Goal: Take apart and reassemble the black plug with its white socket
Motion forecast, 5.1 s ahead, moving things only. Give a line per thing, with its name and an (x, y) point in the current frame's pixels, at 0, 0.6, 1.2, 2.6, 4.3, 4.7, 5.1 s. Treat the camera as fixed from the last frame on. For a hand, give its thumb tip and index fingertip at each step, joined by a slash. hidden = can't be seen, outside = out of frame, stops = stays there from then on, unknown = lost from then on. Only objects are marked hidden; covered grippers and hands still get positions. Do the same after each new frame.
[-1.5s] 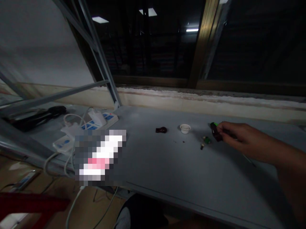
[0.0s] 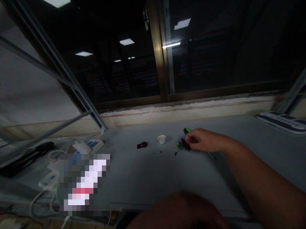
black plug casing half (base): (186, 145) (190, 133) (188, 133) (180, 134) hidden (179, 135) (179, 136)
small green circuit board: (180, 146) (178, 145) (168, 136) (178, 136) stops
left hand: (209, 214)/(211, 202) (183, 148)/(180, 144) (173, 137)/(173, 136) (181, 141)/(178, 135) (178, 135)/(177, 134) stops
right hand: (192, 148)/(191, 149) (192, 136)/(192, 135) (189, 134)/(188, 133) (179, 135)/(181, 136) unknown

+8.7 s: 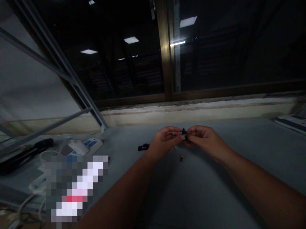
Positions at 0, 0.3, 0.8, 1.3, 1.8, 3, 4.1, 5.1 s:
black plug casing half (base): (185, 134) (185, 134) (186, 136) (186, 135) (186, 141) (180, 139) (181, 140) (173, 134)
small green circuit board: (184, 137) (184, 137) (185, 138) (189, 134) (187, 139) hidden hidden (169, 135)
left hand: (184, 139)/(181, 132) (185, 139)/(181, 133) (185, 140)/(181, 134) (179, 135)/(177, 129) (189, 149)/(190, 138) (179, 136)/(179, 135) (181, 138)/(180, 136) (172, 132)/(171, 129)
right hand: (184, 137)/(187, 135) (185, 137)/(187, 137) (186, 139)/(188, 136) (187, 135)/(188, 133) (187, 144)/(182, 139) (184, 142)/(180, 138) (186, 143)/(182, 141) (187, 161)/(183, 166)

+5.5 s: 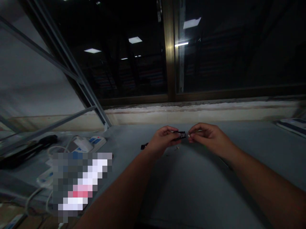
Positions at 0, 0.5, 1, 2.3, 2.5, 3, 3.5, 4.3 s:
black plug casing half (base): (181, 135) (182, 136) (183, 137) (182, 140) (183, 140) (181, 139) (180, 141) (174, 136)
metal plug prong: (189, 135) (187, 135) (187, 134) (186, 137) (186, 138) (185, 140) (184, 141) (182, 138)
left hand: (181, 135)/(177, 131) (183, 136)/(177, 133) (185, 138)/(184, 134) (187, 140)/(186, 138) (187, 140)/(185, 138) (185, 139)/(183, 137) (184, 140)/(182, 137) (182, 140)/(177, 134)
right hand: (190, 137)/(188, 134) (188, 137)/(188, 134) (188, 135)/(188, 134) (185, 137)/(187, 139) (186, 138)/(186, 140) (189, 141)/(189, 144) (188, 142)/(188, 145) (180, 151)/(175, 152)

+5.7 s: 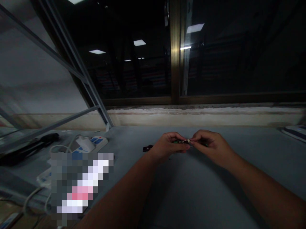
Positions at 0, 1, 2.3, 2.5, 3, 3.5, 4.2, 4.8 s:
black plug casing half (base): (182, 142) (180, 141) (179, 138) (169, 129) (148, 120) (149, 124) (171, 137) (175, 140)
black plug casing half (cover): (147, 148) (147, 148) (147, 148) (147, 148) (147, 148) (158, 151) (195, 140) (193, 131)
metal plug prong: (189, 146) hidden hidden hidden (153, 119) (153, 122) (179, 135) (184, 140)
metal plug prong: (188, 141) (188, 140) (187, 138) (178, 129) (151, 116) (151, 119) (177, 132) (183, 136)
left hand: (191, 148)/(185, 142) (190, 144)/(181, 140) (189, 141)/(184, 136) (178, 130)/(174, 126) (148, 116)/(149, 117) (145, 117)/(149, 118) (174, 130)/(175, 130) (177, 132)/(179, 134)
right hand: (191, 143)/(193, 146) (190, 142)/(189, 141) (190, 138)/(196, 139) (186, 144)/(189, 141) (162, 156)/(156, 149) (166, 155)/(156, 149) (199, 139)/(199, 138) (198, 137)/(197, 128)

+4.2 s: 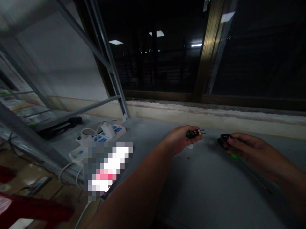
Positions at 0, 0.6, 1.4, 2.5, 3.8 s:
black plug casing half (base): (193, 134) (198, 138) (203, 145) (204, 147) (188, 126)
black plug casing half (cover): (226, 141) (226, 132) (206, 142) (206, 144) (188, 124)
metal plug prong: (202, 134) (209, 139) hidden hidden hidden
metal plug prong: (201, 130) (208, 135) hidden hidden hidden
left hand: (197, 127)/(198, 128) (201, 129)/(204, 132) (209, 137)/(214, 140) (213, 141)/(216, 143) (189, 120)/(190, 118)
right hand: (228, 141)/(224, 140) (229, 139)/(226, 128) (212, 147)/(207, 139) (212, 148)/(208, 140) (210, 153)/(205, 149)

